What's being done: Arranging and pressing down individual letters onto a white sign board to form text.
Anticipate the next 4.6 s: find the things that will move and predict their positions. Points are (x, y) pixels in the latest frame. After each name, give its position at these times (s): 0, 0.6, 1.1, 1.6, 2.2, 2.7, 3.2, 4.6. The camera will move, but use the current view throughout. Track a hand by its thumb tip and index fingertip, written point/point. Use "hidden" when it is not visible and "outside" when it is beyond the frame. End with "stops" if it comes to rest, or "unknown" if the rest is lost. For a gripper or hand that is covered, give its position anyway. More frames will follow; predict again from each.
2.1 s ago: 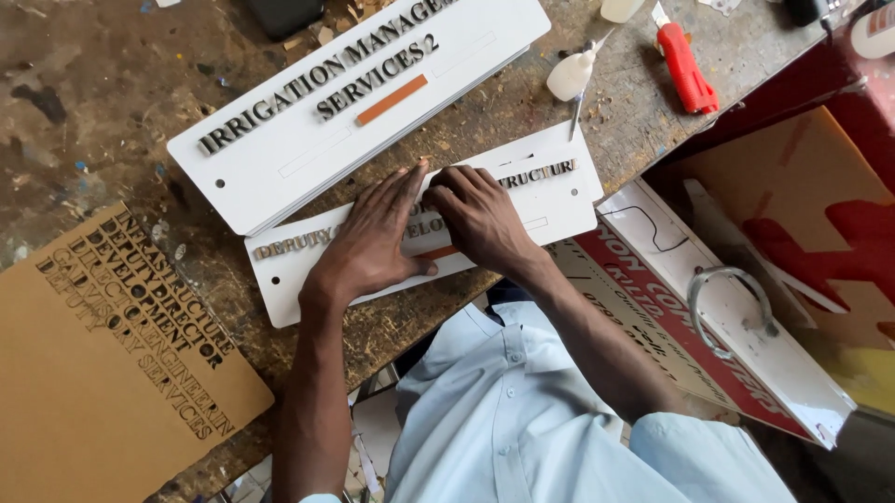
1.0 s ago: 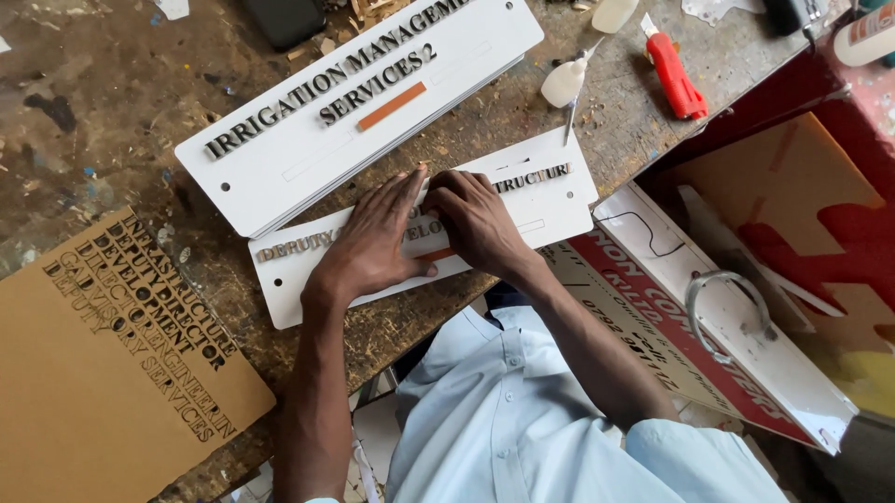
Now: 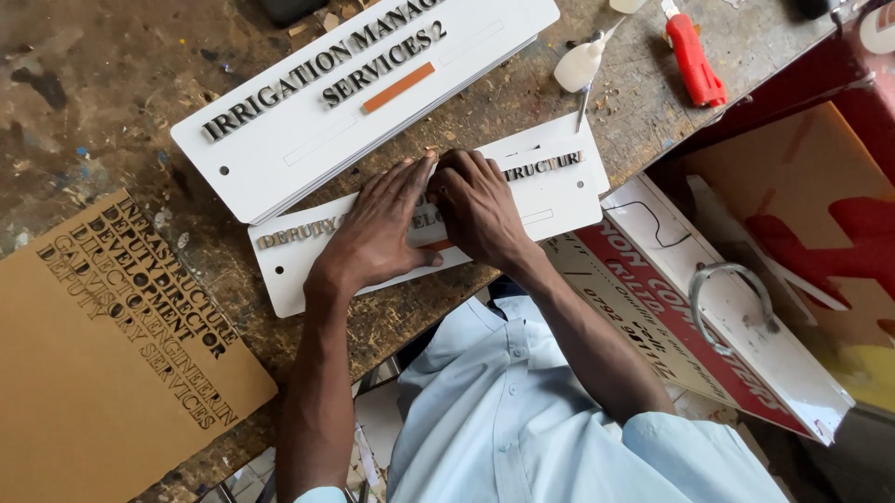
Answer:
left hand: (449, 267)/(430, 154) (451, 265)/(431, 157) (445, 259)/(430, 158) (452, 260)/(437, 152) (440, 247)/(414, 161) (440, 246)/(418, 170) (444, 249)/(418, 173) (438, 241)/(415, 158)
right hand: (435, 196)/(432, 191) (466, 146)/(461, 144) (495, 124)/(480, 82) (452, 210)/(438, 196) (432, 180)/(432, 177) (429, 181)/(427, 186) (432, 178)/(432, 181) (449, 134)/(447, 140)

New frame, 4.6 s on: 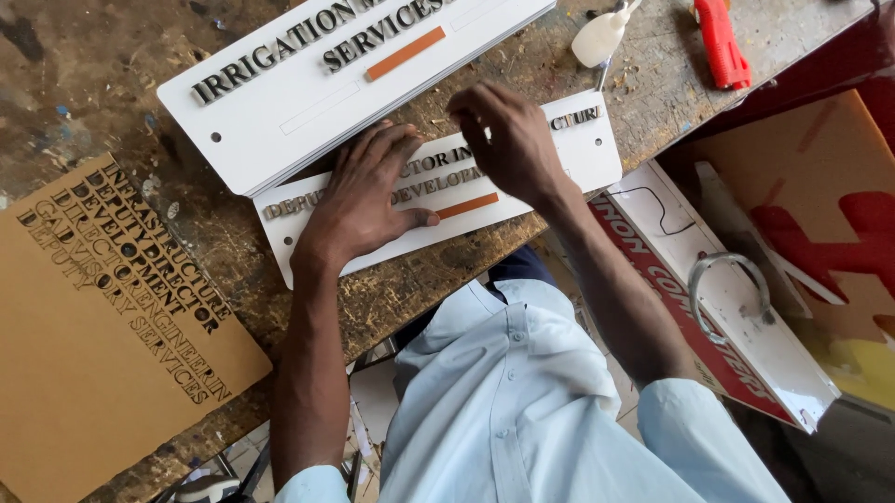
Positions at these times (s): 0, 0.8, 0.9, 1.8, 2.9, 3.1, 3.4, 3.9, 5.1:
left hand: (441, 221)/(420, 132) (442, 223)/(419, 128) (444, 231)/(422, 149) (441, 230)/(419, 146) (443, 231)/(418, 148) (442, 230)/(417, 146) (443, 223)/(413, 129) (391, 271)/(366, 166) (403, 272)/(377, 166)
right hand: (456, 108)/(454, 113) (428, 154)/(426, 149) (438, 157)/(440, 161) (440, 163)/(439, 167) (431, 163)/(434, 168) (432, 169)/(438, 167) (434, 127)/(439, 125) (527, 64)/(521, 71) (427, 158)/(426, 161)

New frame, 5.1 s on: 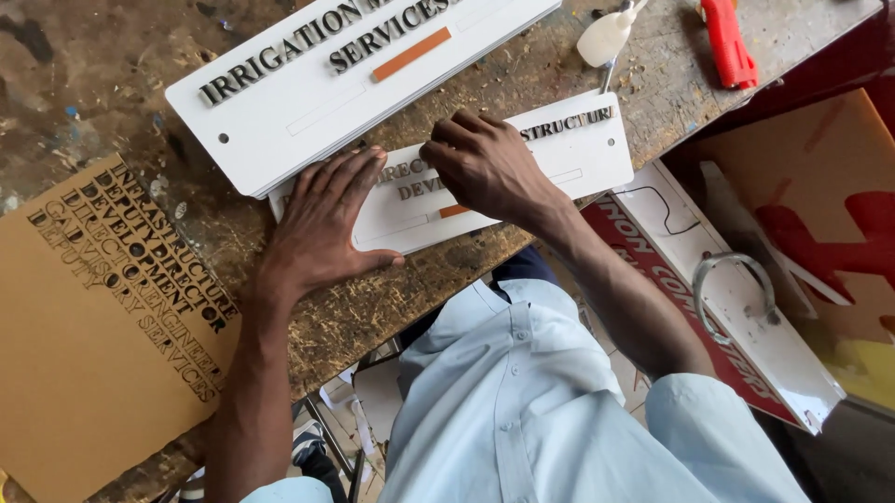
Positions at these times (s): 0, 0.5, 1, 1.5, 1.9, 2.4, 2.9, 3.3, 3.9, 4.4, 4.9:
right hand: (432, 157)/(431, 160) (432, 161)/(430, 159) (434, 160)/(436, 157) (428, 156)/(430, 156) (431, 159)/(432, 153) (495, 83)/(484, 90) (430, 155)/(427, 153) (451, 172)/(436, 172) (442, 158)/(431, 160) (443, 153)/(438, 154) (463, 111)/(449, 91)

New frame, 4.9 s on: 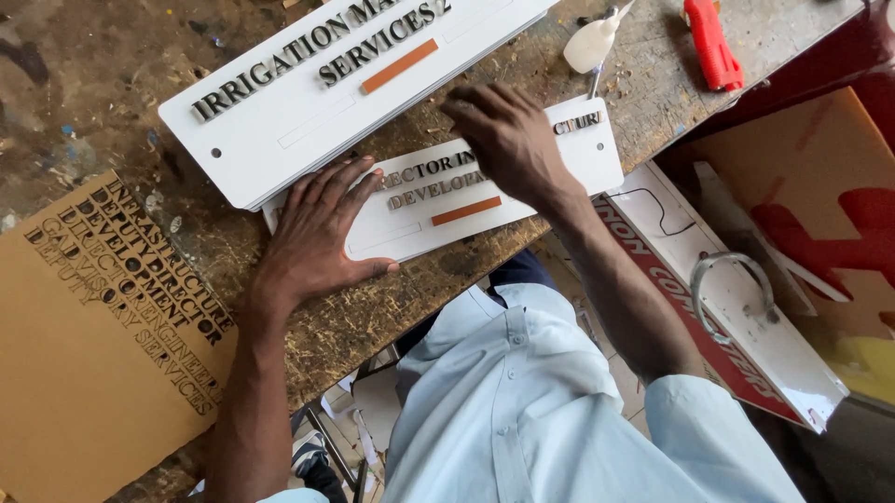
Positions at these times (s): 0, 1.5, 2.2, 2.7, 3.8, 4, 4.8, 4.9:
right hand: (452, 121)/(438, 101) (412, 155)/(413, 155) (420, 162)/(415, 159) (424, 158)/(419, 157) (411, 154)/(415, 156) stops

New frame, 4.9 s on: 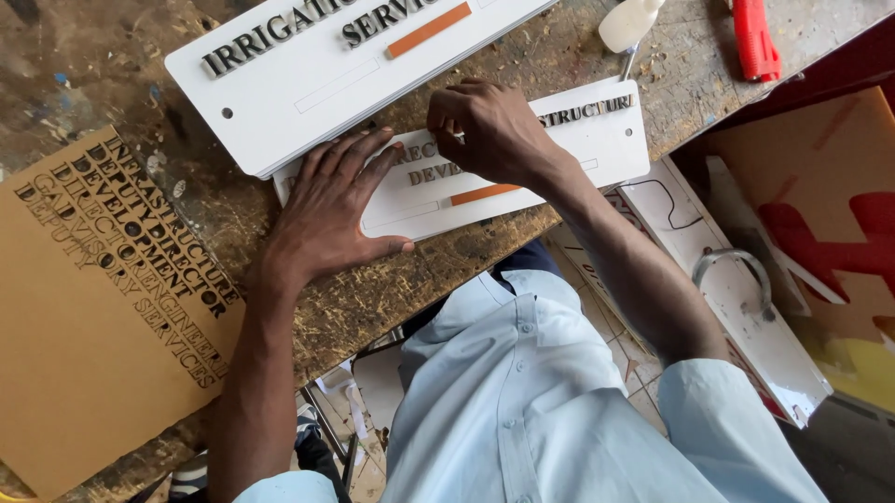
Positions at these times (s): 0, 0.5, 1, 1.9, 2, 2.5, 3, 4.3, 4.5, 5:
right hand: (434, 121)/(438, 127) (490, 62)/(480, 76) (432, 151)/(432, 145) (430, 134)/(432, 133) (432, 128)/(434, 127) (434, 151)/(417, 149) (442, 151)/(438, 157) (430, 152)/(436, 155) (432, 147)/(436, 151) (428, 148)/(432, 148)

